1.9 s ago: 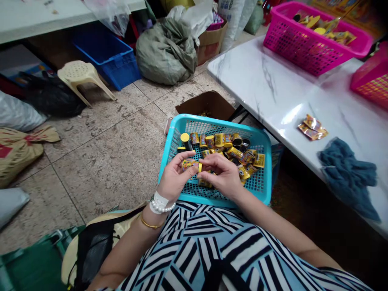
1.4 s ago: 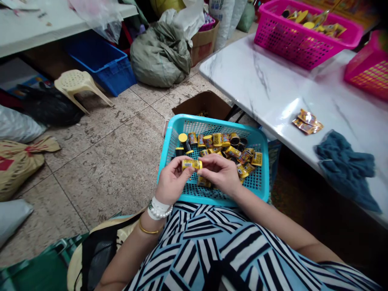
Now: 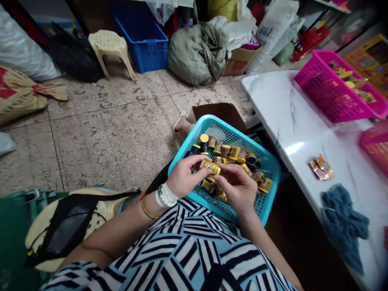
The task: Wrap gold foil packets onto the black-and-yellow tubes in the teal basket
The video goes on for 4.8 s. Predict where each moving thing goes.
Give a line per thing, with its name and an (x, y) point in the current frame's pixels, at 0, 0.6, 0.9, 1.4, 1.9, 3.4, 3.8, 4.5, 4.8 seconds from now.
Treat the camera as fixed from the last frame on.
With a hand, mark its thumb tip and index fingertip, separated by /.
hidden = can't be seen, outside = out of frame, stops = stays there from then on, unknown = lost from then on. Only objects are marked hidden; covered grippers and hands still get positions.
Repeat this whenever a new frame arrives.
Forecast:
black-and-yellow tube with gold foil sleeve: (211, 167) (210, 177) (209, 169) (210, 170) (215, 172) hidden hidden hidden hidden
black tube with yellow cap: hidden hidden hidden hidden hidden (181, 171) (223, 188) (216, 187) (212, 174)
left hand: (211, 170)/(213, 162) (212, 168)/(211, 173) (213, 165)/(210, 164) (213, 168)/(209, 168) (218, 168)/(211, 172) (174, 157)/(170, 155) (231, 196)/(233, 179) (228, 185)/(224, 179) (222, 166)/(224, 167)
right hand: (216, 177)/(221, 167) (211, 180)/(212, 176) (212, 173)/(212, 169) (212, 179)/(216, 164) (217, 180)/(216, 168) (181, 179)/(184, 169) (214, 192)/(226, 174) (327, 164)/(328, 157) (318, 159)/(329, 156)

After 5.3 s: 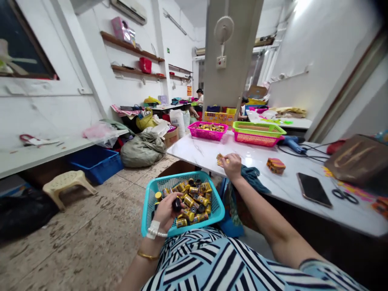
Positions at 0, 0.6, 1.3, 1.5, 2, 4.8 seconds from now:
gold foil sleeve: (222, 159) (177, 197) (179, 201) (181, 203) (175, 201) (174, 195)
left hand: (179, 192)/(182, 194) (180, 194)/(177, 204) (177, 196)/(175, 205) (182, 207)/(180, 212) (180, 199)/(176, 198) (173, 193)/(172, 194)
right hand: (223, 158)/(223, 161) (179, 196)/(181, 189) (186, 181)/(191, 185) (184, 198)/(183, 195) (177, 200)/(182, 204) (187, 192)/(185, 186)

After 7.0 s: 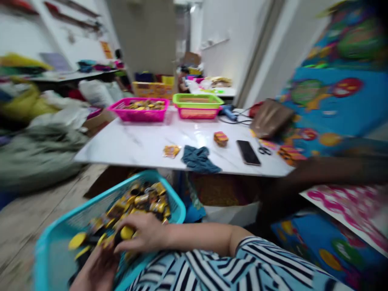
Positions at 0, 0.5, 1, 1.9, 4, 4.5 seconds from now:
black tube with yellow cap: (123, 236) (100, 259) (93, 263) (100, 259) hidden hidden
gold foil sleeve: hidden (83, 270) (87, 268) (97, 262) hidden hidden
right hand: (110, 259)/(117, 235) (100, 270)/(93, 255) (100, 267)/(86, 263) (106, 261)/(97, 253) unknown

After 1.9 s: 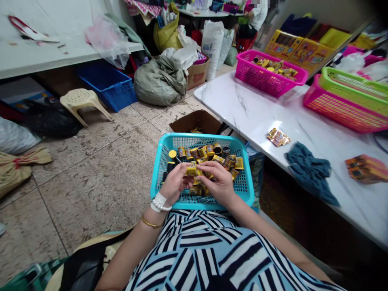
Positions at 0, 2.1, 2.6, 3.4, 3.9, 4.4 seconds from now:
black tube with yellow cap: (194, 171) hidden hidden (197, 171) (194, 176) (195, 180)
gold foil sleeve: (192, 171) hidden hidden (196, 170) (194, 176) (193, 180)

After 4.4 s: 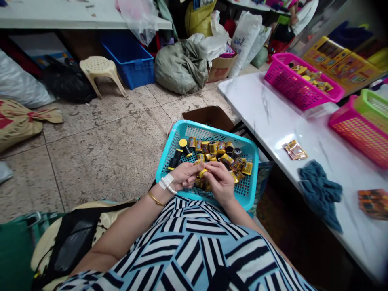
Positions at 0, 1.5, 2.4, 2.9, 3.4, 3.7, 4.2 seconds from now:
left hand: (207, 163)/(198, 175) (202, 159)/(196, 167) (203, 161)/(199, 162) (201, 163)/(199, 160) (194, 156)/(191, 163) (193, 155)/(187, 164) (199, 159)/(195, 159)
right hand: (205, 172)/(202, 166) (207, 162)/(211, 170) (205, 165)/(211, 175) (203, 165)/(209, 175) (198, 164)/(200, 168) (197, 167)/(200, 167) (208, 161)/(210, 170)

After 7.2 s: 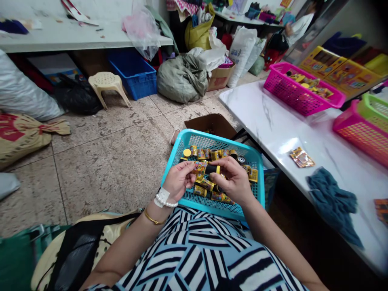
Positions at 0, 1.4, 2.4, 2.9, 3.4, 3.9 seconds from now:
gold foil sleeve: (201, 169) (202, 196) (203, 191) (211, 173) (208, 176) (207, 172)
black tube with yellow cap: (213, 169) (217, 191) (220, 188) (228, 181) (226, 184) (228, 170)
left hand: (198, 164)/(196, 167) (208, 185)/(210, 180) (208, 179)/(205, 171) (210, 172)/(207, 178) (208, 172)/(205, 176) (205, 171)/(203, 172)
right hand: (212, 173)/(210, 165) (205, 194)/(209, 196) (209, 188)/(211, 189) (216, 175)/(217, 179) (212, 180)/(211, 183) (228, 176)/(227, 162)

